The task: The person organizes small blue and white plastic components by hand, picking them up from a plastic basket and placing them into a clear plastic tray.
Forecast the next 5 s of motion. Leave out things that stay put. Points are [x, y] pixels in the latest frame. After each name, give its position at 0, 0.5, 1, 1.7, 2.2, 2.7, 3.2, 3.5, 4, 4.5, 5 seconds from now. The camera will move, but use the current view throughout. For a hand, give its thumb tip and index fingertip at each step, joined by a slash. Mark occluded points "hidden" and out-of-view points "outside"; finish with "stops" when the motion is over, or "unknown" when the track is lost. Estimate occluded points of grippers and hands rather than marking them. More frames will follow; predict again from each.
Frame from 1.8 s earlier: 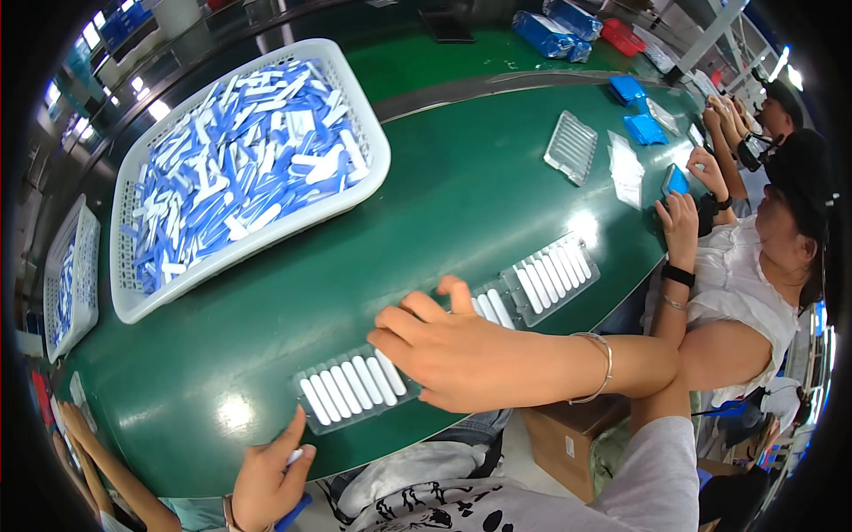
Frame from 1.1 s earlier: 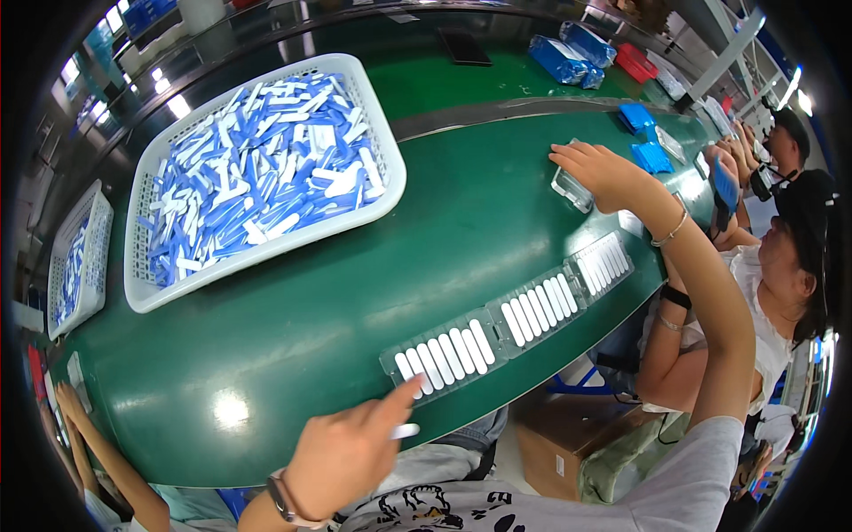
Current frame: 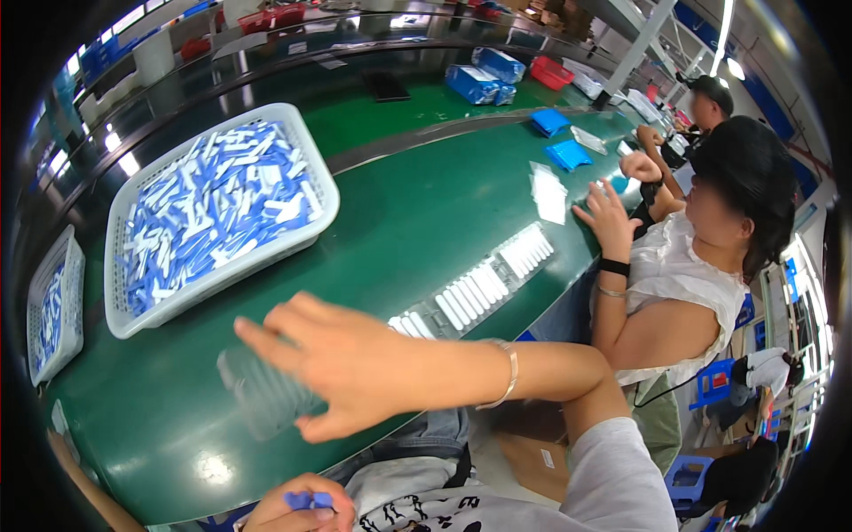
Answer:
clear plastic tray: [269, 388] [292, 397] stops
bunch of blue and white plastic pieces: [309, 500] [297, 456] [291, 438] [291, 443] [326, 456] [314, 443] [300, 445] [303, 455] [297, 460] [288, 443] [279, 440]
blue and white plastic piece: hidden [310, 437] [322, 355] [339, 379] [321, 377] stops
blue and white plastic piece: hidden hidden hidden [290, 410] [328, 424] [325, 356] [299, 382] stops
blue and white plastic piece: hidden hidden hidden hidden hidden hidden [324, 431] [325, 383] [300, 387] stops
blue and white plastic piece: hidden hidden hidden hidden hidden hidden hidden hidden hidden [279, 406] [304, 387]
left hand: [339, 510]/[361, 475] [308, 449]/[322, 457] [293, 437]/[310, 399] [309, 433]/[329, 439] [352, 456]/[369, 456] [323, 443]/[338, 407] [319, 438]/[333, 417] [323, 469]/[323, 411] [300, 481]/[333, 424] [281, 437]/[314, 450] [272, 434]/[294, 431]
right hand: [309, 416]/[259, 326] [322, 418]/[288, 396] [353, 373]/[339, 366] [370, 407]/[355, 399] [339, 401]/[320, 390] [338, 346]/[341, 338] [344, 439]/[320, 420] [330, 368]/[326, 356] [309, 424]/[279, 397] [288, 392]/[281, 388] [319, 374]/[319, 365]

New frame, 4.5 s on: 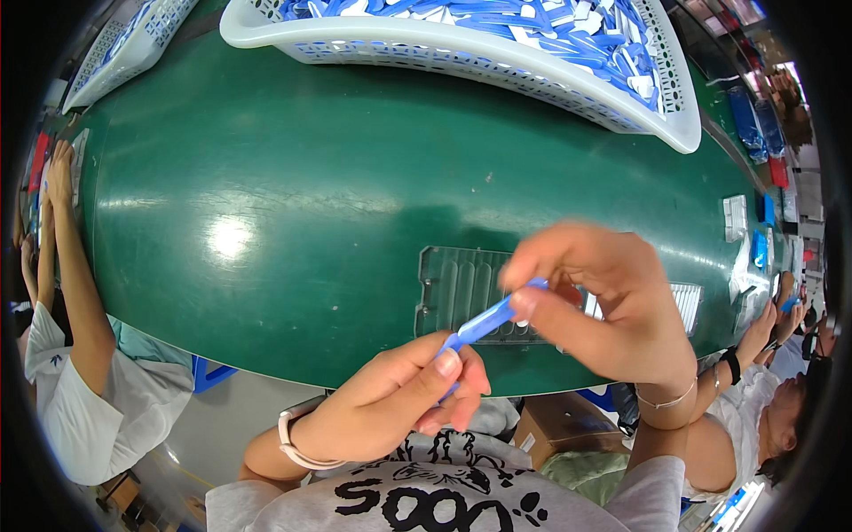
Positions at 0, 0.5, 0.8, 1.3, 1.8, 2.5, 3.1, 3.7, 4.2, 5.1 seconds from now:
bunch of blue and white plastic pieces: [450, 364] [436, 351] [437, 343] [444, 349] [452, 351] [430, 341] [432, 342] [417, 334] [432, 367] [432, 346]
blue and white plastic piece: [493, 317] [528, 301] [518, 292] [512, 300] [512, 300] [506, 297] [512, 294] [518, 291] stops
blue and white plastic piece: hidden hidden hidden hidden hidden [433, 335] [439, 334] [473, 288] [462, 300] [462, 300]
blue and white plastic piece: hidden hidden hidden hidden hidden hidden hidden [420, 328] [445, 360] [482, 300]
left hand: [455, 358]/[479, 389] [436, 341]/[466, 347] [447, 350]/[440, 359] [448, 353]/[444, 365] [455, 355]/[454, 365] [431, 350]/[456, 348] [439, 346]/[466, 347] [414, 340]/[456, 330] [437, 370]/[474, 356] [421, 357]/[431, 332]
right hand: [524, 307]/[521, 296] [552, 294]/[558, 282] [522, 296]/[537, 243] [540, 302]/[548, 248] [554, 309]/[551, 263] [519, 289]/[539, 271] [482, 332]/[483, 316] [498, 351]/[485, 327] [481, 358]/[481, 330] [502, 332]/[506, 311]

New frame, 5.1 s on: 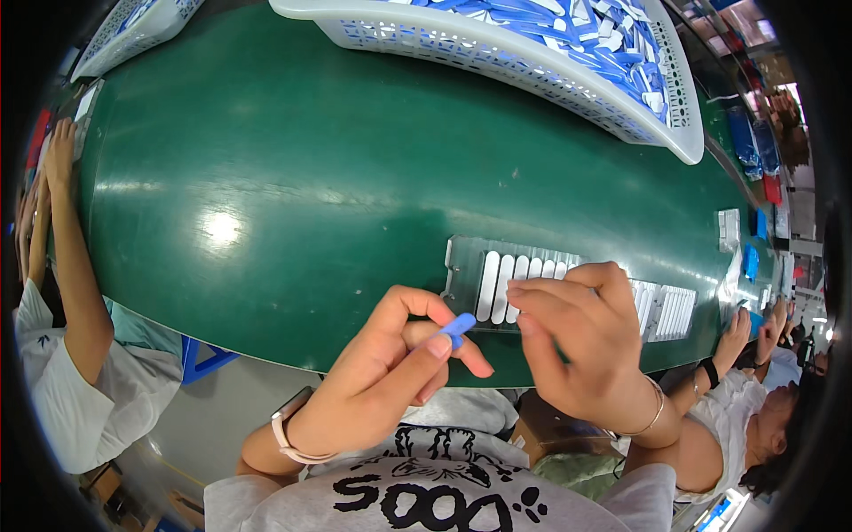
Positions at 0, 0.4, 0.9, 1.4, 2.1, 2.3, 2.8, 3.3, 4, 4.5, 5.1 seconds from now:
clear plastic tray: [640, 306] [640, 306] [640, 306] [640, 306] [676, 313] [693, 306] stops
clear plastic tray: [515, 283] [515, 283] [518, 287] [513, 287] [599, 315] [642, 311] [656, 309] stops
clear plastic tray: [728, 230] [728, 230] [728, 230] [728, 230] [725, 220] [716, 206] [526, 270] [547, 277] stops
bunch of blue and white plastic pieces: [454, 331] [449, 344] [380, 298] [391, 290] [506, 344] [577, 342] [514, 355] [558, 368] [525, 348] [525, 356] [520, 357]
blue and white plastic piece: [569, 292] [569, 292] [567, 295] [551, 294] [620, 313] [659, 307] hidden hidden hidden hidden hidden
blue and white plastic piece: [560, 287] [560, 287] [555, 293] [540, 292] [615, 314] [657, 309] hidden hidden hidden hidden hidden
blue and white plastic piece: [546, 288] [546, 288] [539, 290] [522, 290] [602, 314] [647, 309] hidden hidden hidden hidden hidden
blue and white plastic piece: [534, 281] [534, 281] [519, 288] [499, 287] [584, 315] [632, 310] hidden hidden hidden hidden hidden
blue and white plastic piece: [487, 286] [487, 286] [480, 279] [459, 281] [556, 320] [616, 315] hidden hidden hidden hidden hidden
blue and white plastic piece: [502, 289] [501, 291] [495, 282] [476, 284] [569, 319] [624, 314] hidden hidden hidden hidden hidden
blue and white plastic piece: [457, 326] [504, 268] [467, 275] [450, 280] [548, 321] [610, 318] hidden hidden hidden hidden hidden
blue and white plastic piece: hidden hidden hidden hidden hidden hidden hidden [585, 363] [644, 258] [604, 255] [603, 280]
left hand: [443, 341]/[453, 318] [439, 350]/[461, 335] [371, 303]/[386, 291] [382, 294]/[390, 286] [501, 356]/[513, 340] [570, 349]/[585, 333] [520, 360]/[531, 333] [561, 363]/[574, 336] [526, 344]/[539, 317] [540, 340]/[557, 312] [522, 359]/[551, 304]
right hand: [520, 319]/[526, 298] [535, 273]/[533, 259] [468, 357]/[463, 319] [700, 137]/[700, 112] [723, 243]/[733, 201] [710, 239]/[732, 178] [537, 308]/[542, 220] [587, 355]/[586, 345] [641, 266]/[655, 257] [600, 280]/[618, 275] [593, 327]/[611, 290]

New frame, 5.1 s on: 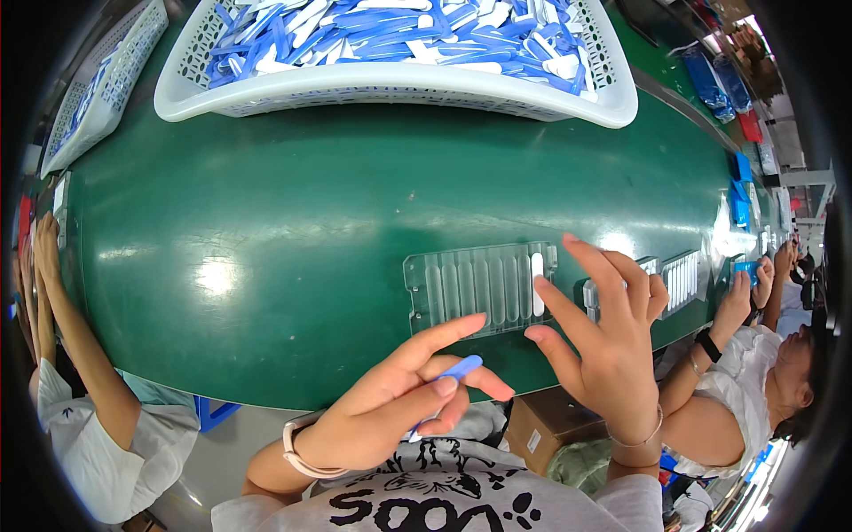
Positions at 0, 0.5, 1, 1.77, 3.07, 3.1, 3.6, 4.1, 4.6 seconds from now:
bunch of blue and white plastic pieces: [450, 380] [439, 395] [455, 366] [438, 382] [446, 387] [442, 392] [434, 361] [436, 360] [444, 394]
blue and white plastic piece: [459, 368] [490, 356] [563, 265] [520, 283] stops
blue and white plastic piece: hidden hidden [488, 352] [551, 285] [503, 286] stops
blue and white plastic piece: hidden hidden hidden hidden [444, 380] [446, 385] [530, 286] [495, 287] [490, 286]
blue and white plastic piece: hidden hidden hidden hidden hidden hidden [454, 345] [452, 341] [482, 392]
left hand: [449, 383]/[481, 319] [480, 387]/[508, 358] [464, 354]/[484, 368] [457, 385]/[488, 321] [450, 408]/[448, 321] [451, 410]/[452, 323] [441, 367]/[458, 350] [439, 368]/[454, 340] [454, 403]/[487, 381]
right hand: [544, 331]/[555, 290] [523, 341]/[526, 327] [559, 291]/[568, 273] [553, 304]/[568, 299] [472, 381]/[474, 359] [467, 385]/[469, 364] [550, 291]/[558, 283] [516, 338]/[509, 303] [500, 371]/[488, 369]

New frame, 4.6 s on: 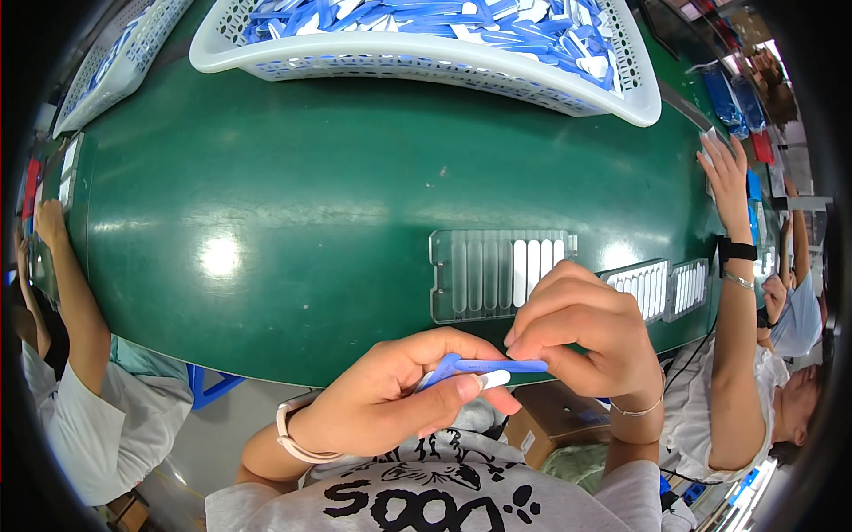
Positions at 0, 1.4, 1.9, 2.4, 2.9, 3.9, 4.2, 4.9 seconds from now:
bunch of blue and white plastic pieces: [459, 372] [421, 381] [416, 358] [420, 347] [419, 351] [414, 339] [409, 328] [428, 326]
blue and white plastic piece: [503, 366] [490, 242] [490, 242] [523, 258] [524, 253] [524, 262] [496, 276] hidden
blue and white plastic piece: hidden [423, 374] [484, 267] [508, 259] [505, 273] [497, 273] stops
left hand: [470, 381]/[503, 362] [453, 387]/[471, 320] [438, 367]/[450, 302] [442, 352]/[441, 299] [443, 356]/[442, 301] [434, 345]/[434, 293] [413, 332]/[431, 304] [427, 339]/[455, 300]
right hand: [516, 352]/[506, 347] [451, 363]/[446, 348] [494, 332]/[504, 324] [539, 297]/[546, 250] [517, 330]/[508, 303] [531, 261]/[537, 231] [517, 270]/[519, 258] [527, 283]/[533, 282]

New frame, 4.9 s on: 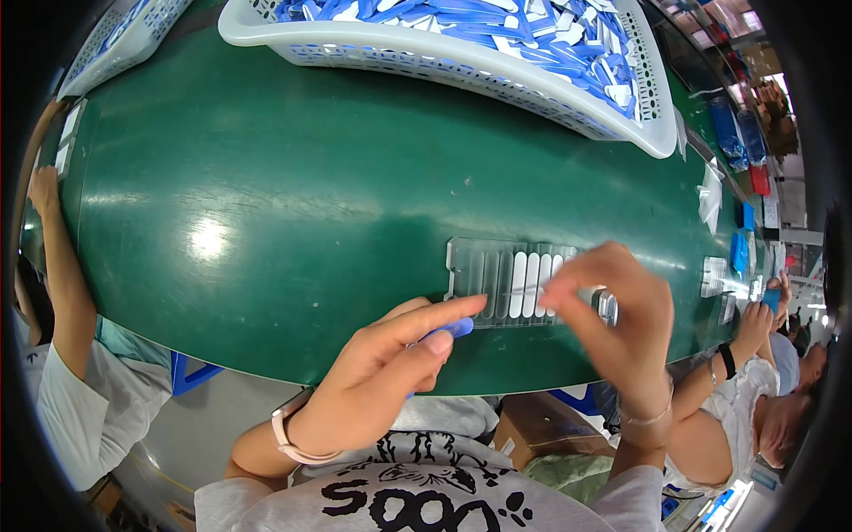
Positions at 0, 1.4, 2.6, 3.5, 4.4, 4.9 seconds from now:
clear plastic tray: [513, 283] [519, 283] [591, 272] [501, 292] [501, 292] [511, 290]
bunch of blue and white plastic pieces: [449, 332] [408, 362] [373, 363] [378, 357] [413, 361] [443, 358]
blue and white plastic piece: hidden [560, 285] [597, 338] [552, 312] [552, 312] [563, 292]
blue and white plastic piece: [554, 277] [548, 285] [596, 317] [570, 146] hidden hidden
blue and white plastic piece: [542, 283] [537, 286] [596, 297] [530, 300] [530, 300] [536, 294]
blue and white plastic piece: [530, 285] [524, 285] [595, 281] [517, 298] [517, 298] [523, 294]
blue and white plastic piece: [516, 285] [510, 286] [594, 261] [503, 295] [503, 295] [509, 290]
blue and white plastic piece: [524, 290] [497, 284] [593, 240] [489, 292] [489, 292] [496, 281]
blue and white plastic piece: hidden hidden hidden hidden [557, 274] [543, 288]
left hand: [448, 346]/[475, 308] [422, 378]/[449, 318] [381, 374]/[397, 325] [383, 376]/[400, 320] [412, 384]/[431, 325] [450, 361]/[461, 276]
right hand: [548, 297]/[555, 297] [512, 287]/[520, 225] [668, 243]/[560, 229] [568, 197]/[589, 188] [561, 296]/[564, 285] [536, 334]/[549, 312]

